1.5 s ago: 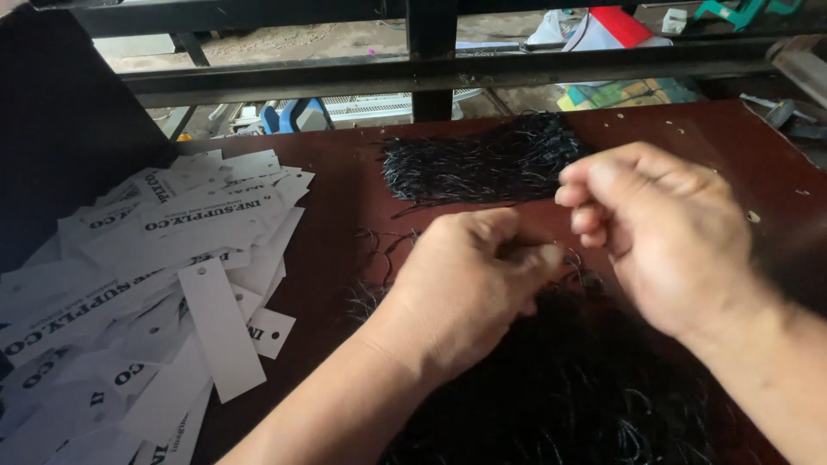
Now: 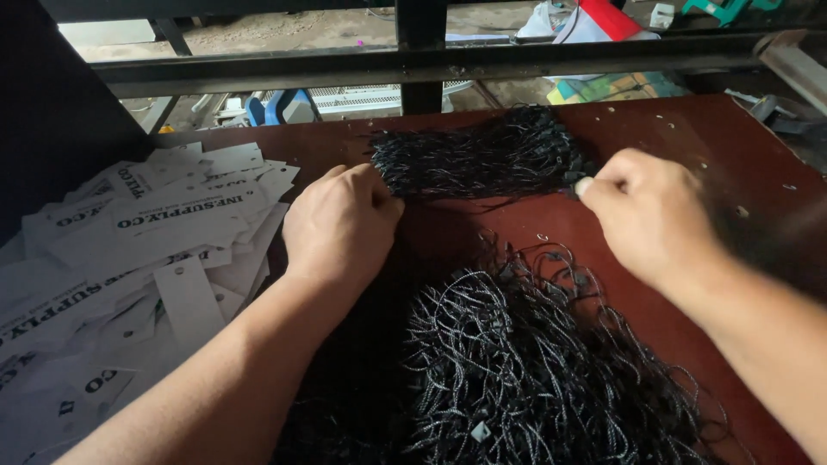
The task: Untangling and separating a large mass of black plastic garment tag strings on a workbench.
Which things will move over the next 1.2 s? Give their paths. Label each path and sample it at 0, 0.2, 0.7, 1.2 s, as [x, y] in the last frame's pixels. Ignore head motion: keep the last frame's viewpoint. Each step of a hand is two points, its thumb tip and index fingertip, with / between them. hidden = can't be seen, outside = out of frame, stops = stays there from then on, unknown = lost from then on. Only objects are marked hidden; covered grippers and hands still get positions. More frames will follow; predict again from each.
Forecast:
right hand: [587, 184]/[594, 201] [542, 235]/[526, 226] [538, 224]/[523, 208] [531, 223]/[509, 204]

